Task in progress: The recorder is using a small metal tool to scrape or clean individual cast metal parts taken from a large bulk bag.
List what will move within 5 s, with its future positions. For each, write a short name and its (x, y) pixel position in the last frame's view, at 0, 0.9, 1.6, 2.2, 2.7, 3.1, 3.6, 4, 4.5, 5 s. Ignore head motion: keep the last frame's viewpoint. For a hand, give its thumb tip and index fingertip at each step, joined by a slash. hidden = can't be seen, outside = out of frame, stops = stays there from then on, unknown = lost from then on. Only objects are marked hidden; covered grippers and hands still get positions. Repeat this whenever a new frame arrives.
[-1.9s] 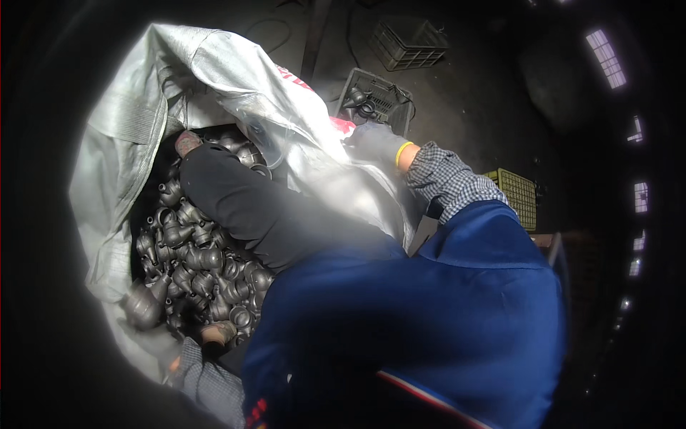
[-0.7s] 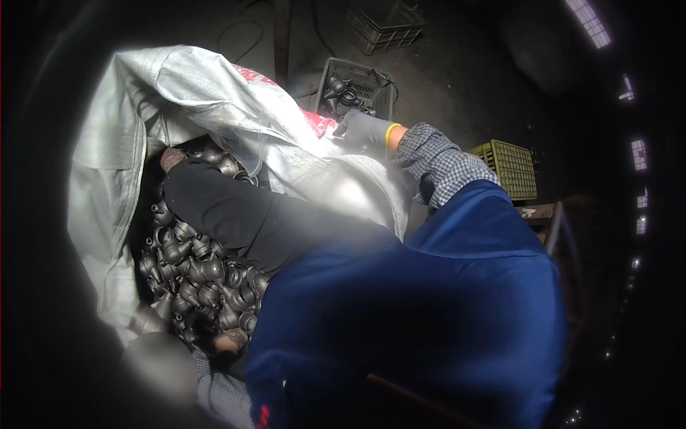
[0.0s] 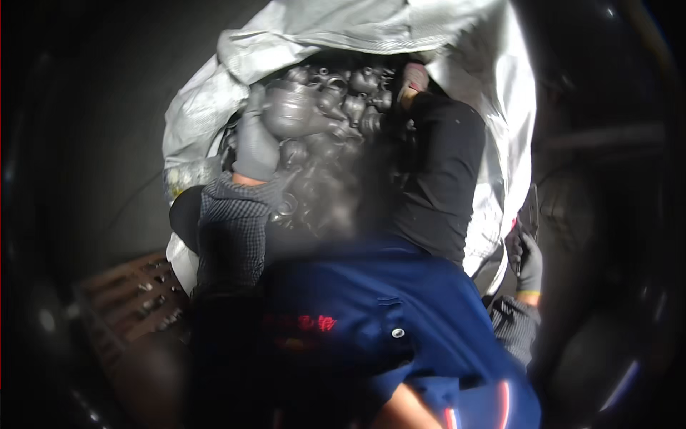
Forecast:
cast metal pipe fitting: (292, 109) (301, 112) (154, 199) hidden hidden hidden hidden hidden (186, 168) (318, 127)
rectangular metal plate with yellow paste: (191, 177) (191, 177) (191, 177) (191, 177) (191, 177) (191, 177) (157, 197) (156, 189) (253, 54) (514, 115)
small metal scraper blade: (534, 212) (339, 99) (289, 115) (221, 153) (196, 170) (198, 165) (187, 165) (211, 124) (300, 23) (560, 138)
left hand: (252, 89)/(286, 90) (279, 96)/(284, 96) (131, 218)/(137, 196) (196, 207)/(200, 196) (212, 230)/(215, 217) (203, 219)/(205, 206) (201, 224)/(203, 209) (199, 232)/(200, 216) (174, 178)/(164, 172) (302, 105)/(307, 109)
right hand: (528, 234)/(522, 224) (368, 130)/(352, 102) (309, 121)/(297, 115) (206, 162)/(201, 166) (199, 164)/(200, 167) (202, 163)/(197, 166) (194, 169)/(191, 165) (202, 166)/(202, 161) (298, 55)/(291, 56) (537, 142)/(532, 135)

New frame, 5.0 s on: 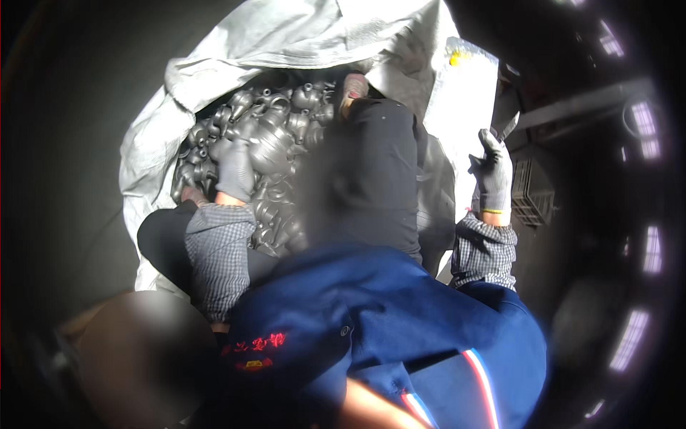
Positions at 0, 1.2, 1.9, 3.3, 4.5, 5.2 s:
rectangular metal plate with yellow paste: (461, 113) (314, 131) (329, 168) (331, 184) (336, 182) (322, 176)
small metal scraper blade: (509, 128) (426, 134) hidden (402, 166) (404, 154) (485, 158)
left hand: (251, 128)/(257, 131) (323, 180)/(324, 153) (336, 210)/(346, 189) (358, 218)/(365, 207) (358, 215)/(362, 202) (350, 216)/(352, 197)
right hand: (486, 136)/(481, 129) (429, 153)/(409, 145) (414, 184)/(415, 152) (411, 190)/(408, 170) (413, 179)/(410, 160) (485, 166)/(481, 157)

